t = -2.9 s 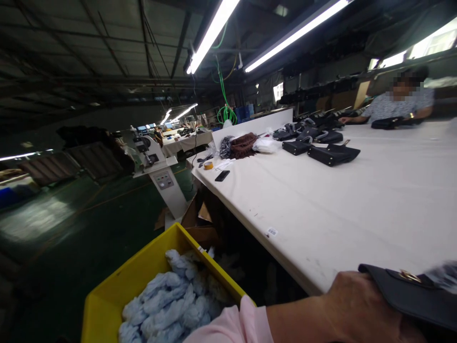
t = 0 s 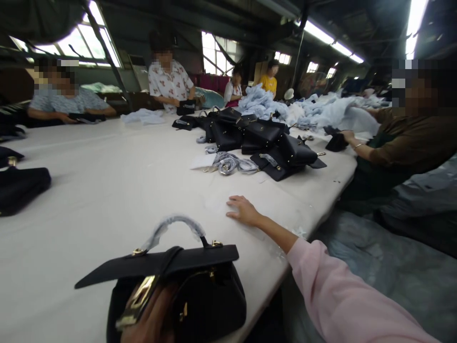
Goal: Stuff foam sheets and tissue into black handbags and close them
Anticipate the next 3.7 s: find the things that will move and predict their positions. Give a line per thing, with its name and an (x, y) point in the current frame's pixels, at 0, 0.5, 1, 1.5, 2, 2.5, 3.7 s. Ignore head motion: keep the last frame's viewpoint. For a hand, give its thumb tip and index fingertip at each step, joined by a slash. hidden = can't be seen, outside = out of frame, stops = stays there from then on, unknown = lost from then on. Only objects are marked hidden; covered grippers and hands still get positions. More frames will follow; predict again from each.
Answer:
black handbag with gold clasp: (179, 291) (179, 280) (180, 269) (185, 308) (191, 338) (184, 336) (189, 341)
white foam sheet: (204, 163) (204, 163) (201, 170) (214, 247) (153, 310) (155, 295) (129, 340)
right hand: (227, 215)/(227, 204) (216, 181)/(212, 175) (207, 165)/(209, 165) (249, 270)/(246, 247) (181, 317)/(179, 310) (196, 292)/(188, 275) (149, 342)/(147, 322)

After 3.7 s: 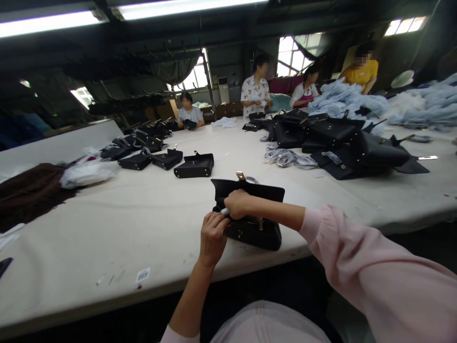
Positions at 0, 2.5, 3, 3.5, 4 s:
black handbag with gold clasp: (250, 217) (229, 226) (222, 226) (228, 221) (230, 221)
right hand: (232, 215)/(231, 210) (269, 233)/(262, 208) (250, 241)/(249, 214) (252, 216)/(247, 204) (254, 218)/(249, 211)

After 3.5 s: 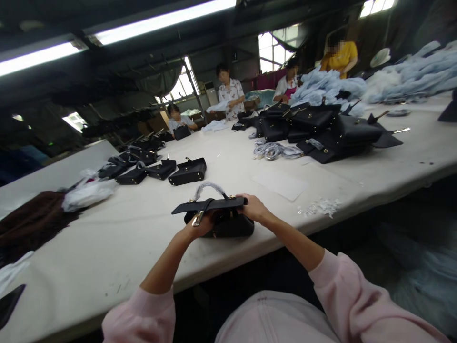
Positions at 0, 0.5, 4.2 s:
left hand: (218, 211)/(221, 206) (231, 214)/(237, 206) (199, 204)/(200, 207)
right hand: (238, 209)/(233, 199) (240, 210)/(236, 204) (279, 153)/(281, 150)

